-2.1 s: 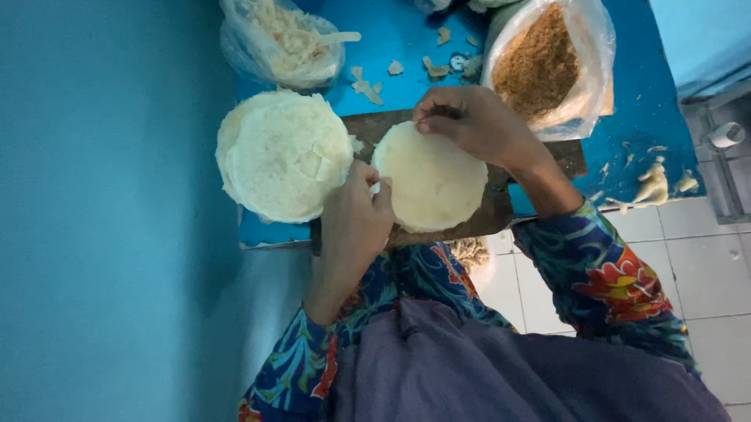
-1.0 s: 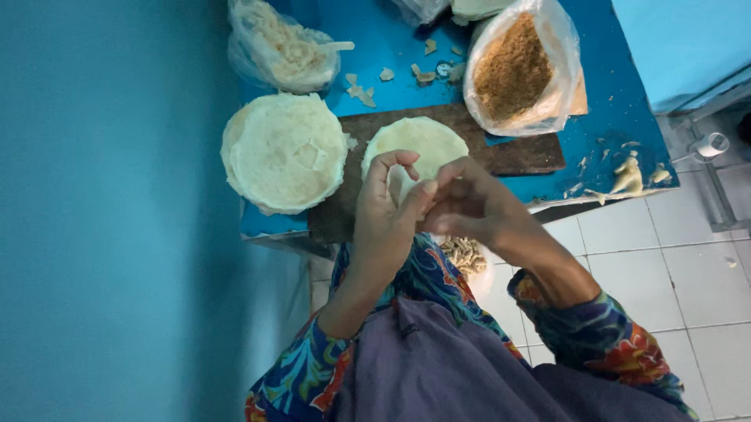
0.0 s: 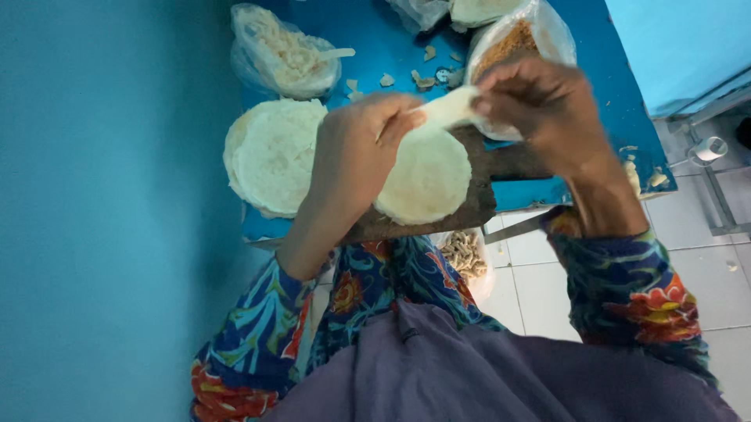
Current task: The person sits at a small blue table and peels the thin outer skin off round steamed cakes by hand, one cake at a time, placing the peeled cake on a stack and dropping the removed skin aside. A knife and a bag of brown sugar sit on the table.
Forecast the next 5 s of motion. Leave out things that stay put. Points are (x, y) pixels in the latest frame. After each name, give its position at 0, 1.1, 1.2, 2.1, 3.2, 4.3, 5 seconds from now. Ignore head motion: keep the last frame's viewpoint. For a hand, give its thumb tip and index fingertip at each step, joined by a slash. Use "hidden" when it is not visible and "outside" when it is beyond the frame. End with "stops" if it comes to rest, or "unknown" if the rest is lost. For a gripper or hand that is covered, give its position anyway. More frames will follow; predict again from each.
thin round pale wrapper: (441, 113) outside hidden hidden hidden hidden hidden
loose stack of round wrappers: (481, 12) (481, 12) outside outside (433, 138) (355, 201) (308, 191)
clear plastic bag of wrappers: (418, 13) (418, 13) (418, 13) (418, 13) (418, 13) outside outside
left hand: (415, 121)/(407, 120) (414, 238)/(420, 218) (412, 241)/(418, 219) (415, 240)/(420, 221) (398, 157)/(419, 133) (346, 226)/(347, 194) (292, 212)/(290, 188)
right hand: (481, 108)/(477, 101) outside outside (485, 46)/(500, 12) (521, 91)/(500, 86) (417, 22)/outside outside

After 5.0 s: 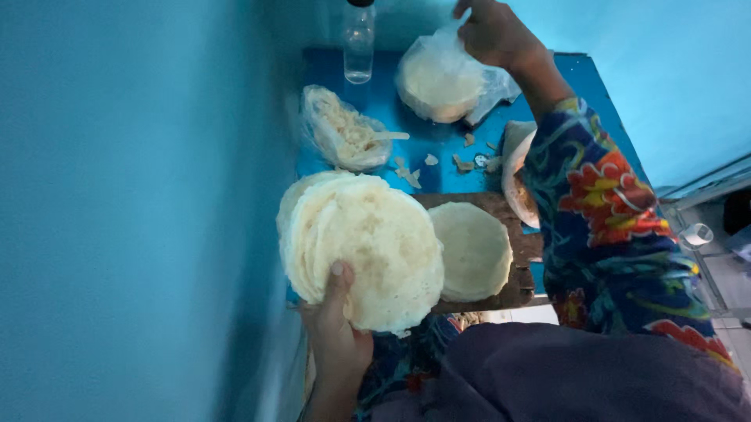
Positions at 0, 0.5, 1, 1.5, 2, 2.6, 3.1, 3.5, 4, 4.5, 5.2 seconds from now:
loose stack of round wrappers: (368, 253) (382, 263) (437, 261) (478, 200) (428, 116) (450, 122) (433, 89) (452, 82) (456, 76) (450, 65) (450, 65)
clear plastic bag of wrappers: (448, 76) (438, 74) (456, 92) (461, 96) (459, 78) (456, 78) (445, 81) (458, 85) (459, 81) (445, 90) (449, 62)
left hand: (342, 270)/(337, 246) (360, 280)/(356, 260) (426, 262)/(414, 223) (485, 176)/(485, 141) (423, 93)/(388, 36) (457, 94)/(453, 89) (418, 64)/(408, 51) (431, 26)/(439, 38) (444, 31)/(434, 42) (416, 169)/(399, 153) (429, 115)/(426, 109)
right hand: (441, 28)/(440, 12) (444, 71)/(446, 62) (468, 137)/(451, 82) (470, 59)/(467, 57) (486, 79)/(478, 35) (468, 81)/(456, 62) (482, 125)/(491, 111) (467, 155)/(477, 130) (449, 179)/(451, 130) (423, 169)/(413, 144) (421, 112)/(423, 108)

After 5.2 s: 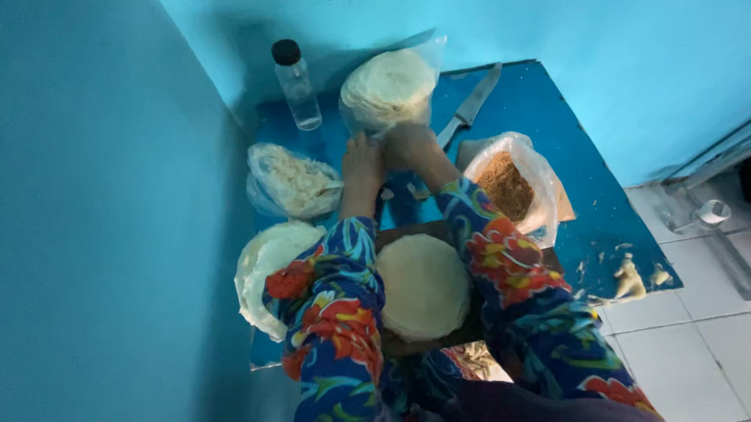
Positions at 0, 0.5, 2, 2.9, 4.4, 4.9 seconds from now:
clear plastic bag of wrappers: (388, 96) (384, 92) (375, 166) stops
thin round wrapper with a small tear: (269, 264) (269, 264) (269, 264) (303, 270) (437, 308) (405, 322)
layered round pale wrapper: hidden hidden hidden (305, 271) (437, 311) (408, 322)
left hand: (385, 146)/(382, 140) (374, 102)/(358, 126) (325, 165)/(303, 113) (309, 286)/(262, 270) (398, 351)/(410, 330) (420, 354)/(428, 341)
right hand: (371, 147)/(376, 141) (349, 161)/(348, 153) (427, 195)/(412, 179) (330, 253)/(336, 223) (458, 273)/(460, 258) (434, 359)/(446, 330)

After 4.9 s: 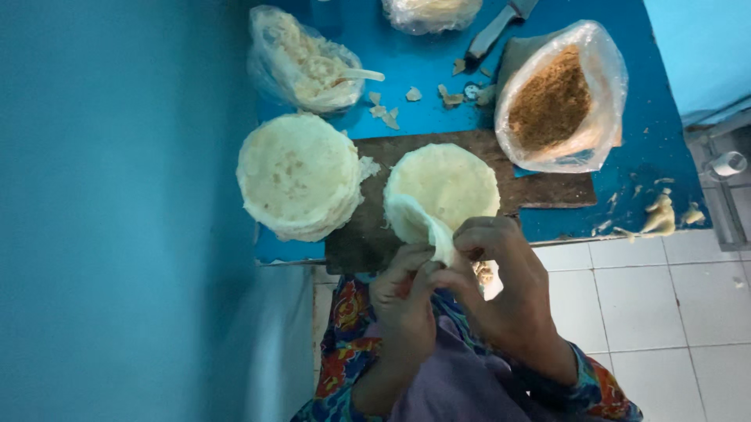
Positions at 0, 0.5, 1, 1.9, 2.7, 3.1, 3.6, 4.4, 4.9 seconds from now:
thin round wrapper with a small tear: (427, 229) (430, 241) (435, 240) (444, 253) (453, 262) (449, 267) (455, 260) (463, 261) (554, 224)
layered round pale wrapper: (424, 231) (425, 243) (430, 242) (439, 255) (442, 272) (436, 277) (439, 265) (431, 293) (350, 298)
left hand: (431, 263)/(439, 252) (435, 273)/(433, 254) (446, 285)/(442, 274) (444, 298)/(439, 282) (438, 299)/(428, 279) (420, 290)/(429, 268) (429, 301)/(429, 274) (429, 297)/(423, 272) (321, 307)/(327, 281)
right hand: (448, 268)/(467, 241) (460, 265)/(454, 257) (459, 288)/(464, 272) (470, 287)/(469, 277) (474, 276)/(485, 265) (475, 279)/(479, 250) (472, 286)/(480, 272) (458, 269)/(462, 245) (563, 207)/(558, 194)

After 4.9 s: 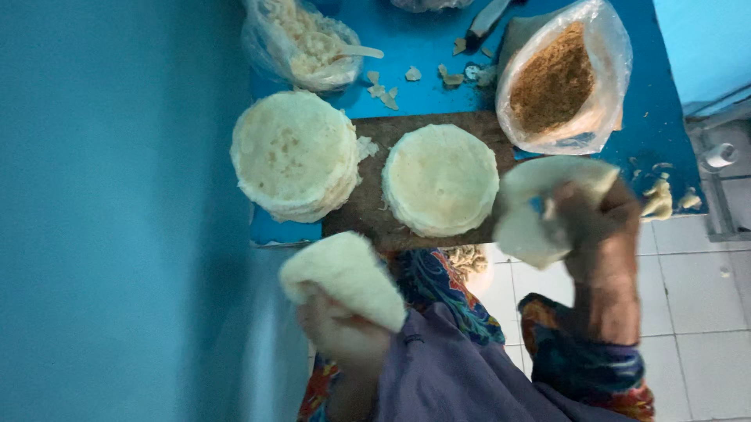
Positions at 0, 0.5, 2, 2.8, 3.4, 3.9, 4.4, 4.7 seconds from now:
thin round wrapper with a small tear: (549, 206) (430, 167) (434, 179) (436, 179) (434, 180) (436, 179) (441, 171) (441, 171)
layered round pale wrapper: (346, 279) (409, 298) (400, 274) (401, 274) (401, 274) (401, 275) (401, 274) (424, 298)
left hand: (317, 287)/(323, 262) (413, 271)/(405, 240) (444, 248)/(430, 215) (445, 247)/(430, 214) (444, 247)/(430, 214) (444, 247)/(428, 215) (446, 248)/(431, 212) (426, 258)/(425, 240)
right hand: (559, 190)/(554, 178) (483, 154)/(479, 140) (449, 133)/(450, 128) (449, 135)/(452, 130) (454, 133)/(455, 128) (454, 135)/(460, 130) (453, 136)/(446, 109) (485, 189)/(476, 156)

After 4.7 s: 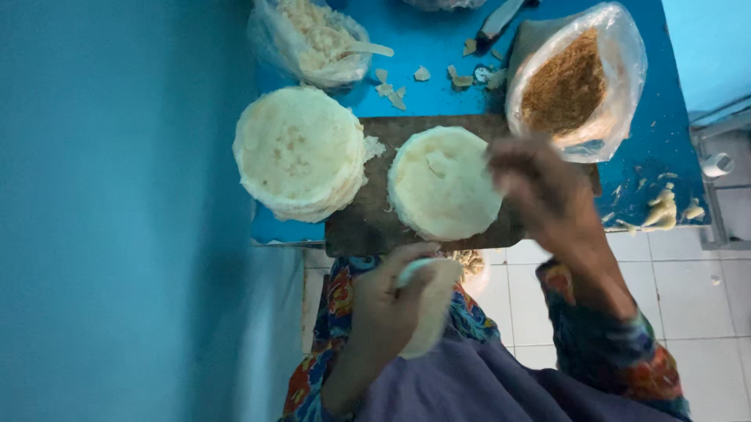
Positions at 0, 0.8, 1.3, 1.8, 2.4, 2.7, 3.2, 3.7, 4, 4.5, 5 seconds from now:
layered round pale wrapper: (427, 302) (451, 221) (445, 197) (448, 205) (434, 215) (440, 214) (434, 220) (440, 223) (437, 230) (439, 220) (447, 219)
left hand: (430, 262)/(429, 244) (403, 233)/(433, 218) (437, 242)/(431, 193) (417, 236)/(425, 232) (439, 243)/(447, 246) (432, 252)/(439, 239) (438, 246)/(441, 251) (439, 249)/(433, 237) (435, 245)/(425, 232) (444, 253)/(431, 230) (429, 257)/(429, 232)
right hand: (491, 194)/(484, 160) (502, 207)/(530, 170) (457, 241)/(465, 220) (453, 264)/(456, 252) (470, 239)/(473, 225) (459, 253)/(467, 234) (462, 256)/(471, 239) (467, 252)/(462, 243) (470, 240)/(467, 235) (468, 241)/(473, 222) (459, 246)/(469, 222)

